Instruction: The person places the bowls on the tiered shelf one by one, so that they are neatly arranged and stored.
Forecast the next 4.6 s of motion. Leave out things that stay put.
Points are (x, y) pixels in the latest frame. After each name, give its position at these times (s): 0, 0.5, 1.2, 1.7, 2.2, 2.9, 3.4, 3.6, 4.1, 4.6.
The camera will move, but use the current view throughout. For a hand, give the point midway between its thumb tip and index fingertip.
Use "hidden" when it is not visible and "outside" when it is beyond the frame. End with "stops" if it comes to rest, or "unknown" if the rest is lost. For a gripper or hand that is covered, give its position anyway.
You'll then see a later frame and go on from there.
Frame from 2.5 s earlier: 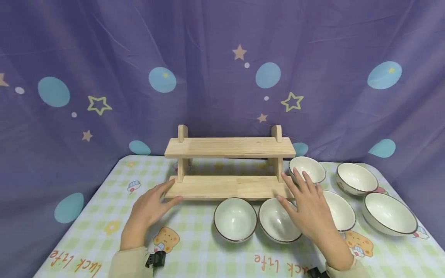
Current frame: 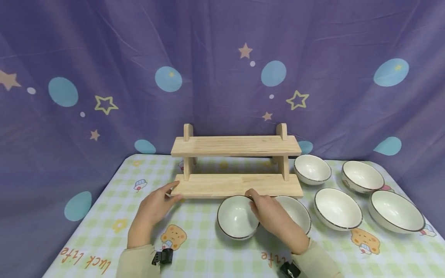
white bowl with dark rim: (238, 218) (230, 214) (226, 195) (222, 182) (217, 173) (214, 165) (209, 158) (208, 154) (205, 142) (204, 136)
right hand: (242, 199) (236, 198) (235, 182) (234, 172) (229, 165) (227, 157) (223, 151) (222, 148) (219, 137) (217, 131)

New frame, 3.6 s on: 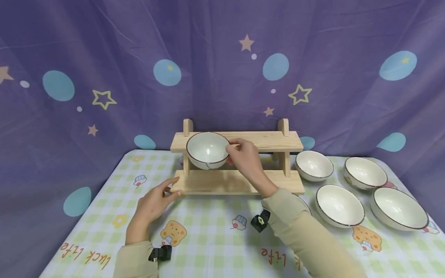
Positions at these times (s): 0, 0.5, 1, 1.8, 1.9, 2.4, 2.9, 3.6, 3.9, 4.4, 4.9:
white bowl with dark rim: (208, 151) (205, 138) (204, 132) (201, 130) stops
right hand: (222, 144) (220, 134) (217, 127) (214, 125) (213, 127) (211, 124) (213, 123) (244, 140) (260, 156) (282, 177) (296, 190)

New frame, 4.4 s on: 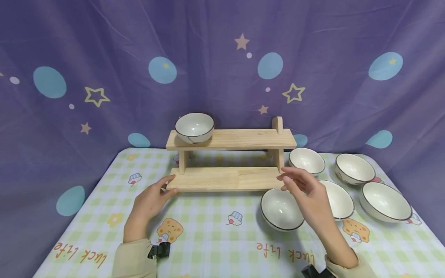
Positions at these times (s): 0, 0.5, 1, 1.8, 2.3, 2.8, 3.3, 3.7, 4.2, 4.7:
right hand: (277, 174) (291, 186) (299, 197) (295, 206) (294, 209) (293, 208) (295, 210) (296, 211) (297, 211) (298, 206)

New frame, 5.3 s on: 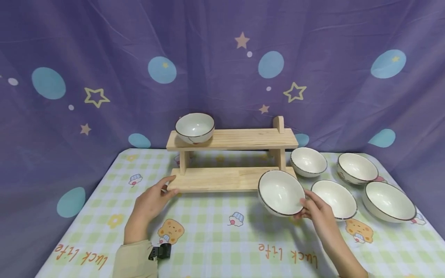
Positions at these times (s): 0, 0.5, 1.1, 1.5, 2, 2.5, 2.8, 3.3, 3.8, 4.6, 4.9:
white bowl with dark rim: (282, 194) (277, 180) (270, 163) (263, 154) (256, 145) (250, 139) (246, 135) (244, 129) (243, 126) (239, 125) (239, 126)
right hand: (297, 193) (292, 180) (285, 164) (276, 156) (269, 148) (262, 140) (259, 135) (255, 132) (253, 128) (249, 126) (249, 127)

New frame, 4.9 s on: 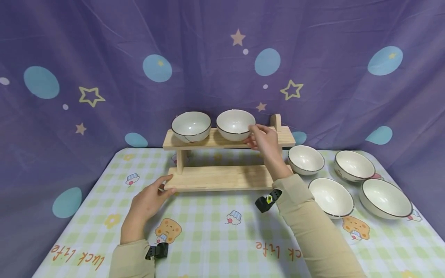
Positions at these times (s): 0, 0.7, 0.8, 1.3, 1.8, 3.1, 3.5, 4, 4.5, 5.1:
right hand: (245, 126) (246, 125) (246, 125) (247, 128) (253, 137) (279, 156) (287, 162) (305, 167) (322, 172) (342, 177)

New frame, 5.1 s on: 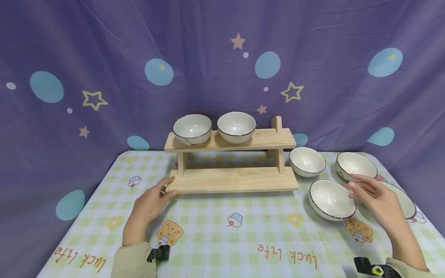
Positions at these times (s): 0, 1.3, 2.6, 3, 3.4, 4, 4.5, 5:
white bowl with dark rim: (332, 201) (332, 201) (332, 200) (332, 201) (332, 200) (331, 197) (332, 190) (325, 185)
right hand: (343, 179) (347, 194) (341, 198) (341, 198) (341, 197) (343, 195) (344, 189) (338, 183)

